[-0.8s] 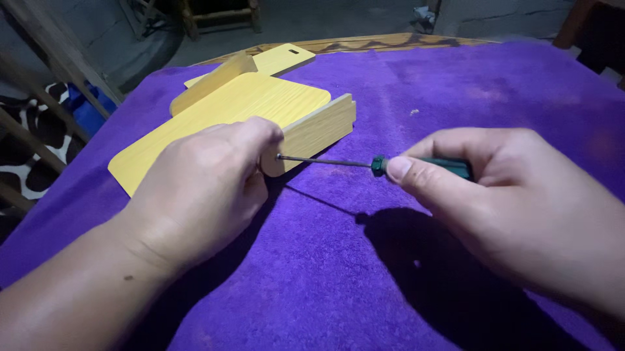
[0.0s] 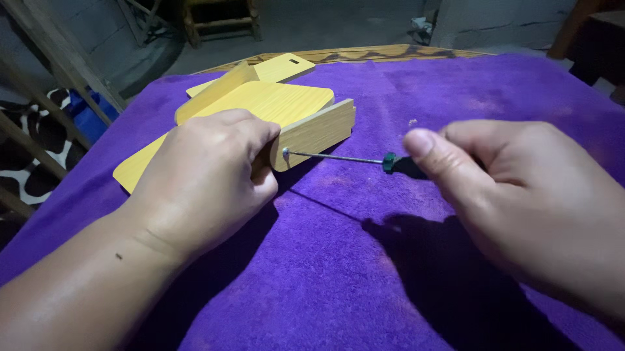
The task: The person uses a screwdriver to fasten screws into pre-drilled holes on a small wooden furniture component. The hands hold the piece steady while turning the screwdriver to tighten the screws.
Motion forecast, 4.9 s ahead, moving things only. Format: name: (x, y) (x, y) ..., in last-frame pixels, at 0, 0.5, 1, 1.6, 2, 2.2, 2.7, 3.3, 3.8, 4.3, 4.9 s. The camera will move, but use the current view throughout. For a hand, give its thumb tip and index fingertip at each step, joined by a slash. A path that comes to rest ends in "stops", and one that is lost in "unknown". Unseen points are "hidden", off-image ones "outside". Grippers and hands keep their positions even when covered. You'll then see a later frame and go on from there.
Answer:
green-handled screwdriver: (390, 163) (384, 162) (385, 172) (383, 163) (385, 172) (384, 176) (384, 174) (386, 165) (385, 160) (381, 179) (392, 164)
small silver screw: (286, 152) (285, 158) (285, 160) (284, 159) (285, 159) (286, 159) (285, 160) (285, 155) (286, 155) (290, 176) (290, 154)
left hand: (266, 173)/(263, 162) (264, 176)/(260, 170) (266, 178)/(259, 170) (266, 176)/(259, 170) (267, 175)/(263, 165) (268, 175)/(263, 166) (268, 177)/(262, 168) (269, 172)/(266, 158) (270, 173)/(265, 163) (267, 199)/(257, 154) (262, 184)/(269, 156)
right hand: (418, 178)/(420, 168) (415, 168)/(432, 183) (410, 191)/(416, 162) (413, 179)/(406, 156) (422, 180)/(418, 170) (419, 192)/(416, 161) (421, 182)/(415, 181) (429, 166)/(441, 182) (420, 190)/(420, 163) (403, 189)/(417, 202) (416, 173)/(433, 178)

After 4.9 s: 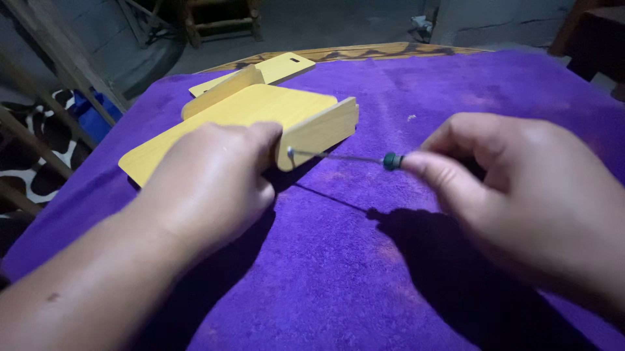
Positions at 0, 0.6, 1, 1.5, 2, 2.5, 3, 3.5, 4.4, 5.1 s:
green-handled screwdriver: (391, 161) (396, 149) (396, 155) (395, 154) (393, 145) (392, 147) (396, 158) (395, 170) (405, 162) (400, 163)
wooden shelf with side panels: (254, 112) (259, 101) (260, 98) (259, 99) (259, 102) (260, 104) (261, 106) (252, 110) (252, 106) (256, 105)
small silver screw: (290, 151) (291, 134) (292, 132) (293, 135) (293, 137) (291, 138) (293, 142) (294, 152) (294, 142) (294, 141)
left hand: (263, 182)/(270, 154) (265, 163)/(274, 137) (267, 159)/(267, 146) (273, 157)/(269, 149) (270, 160)/(272, 146) (269, 163)/(274, 141) (261, 170)/(272, 147) (266, 184)/(278, 147) (264, 174)/(277, 134) (264, 171)/(274, 130)
right hand: (414, 169)/(430, 175) (422, 171)/(436, 157) (423, 166)/(427, 175) (428, 153)/(436, 173) (413, 155)/(427, 154) (421, 164)/(434, 145) (434, 141)/(436, 176) (433, 188)/(433, 181) (434, 186)/(429, 156) (421, 185)/(421, 156)

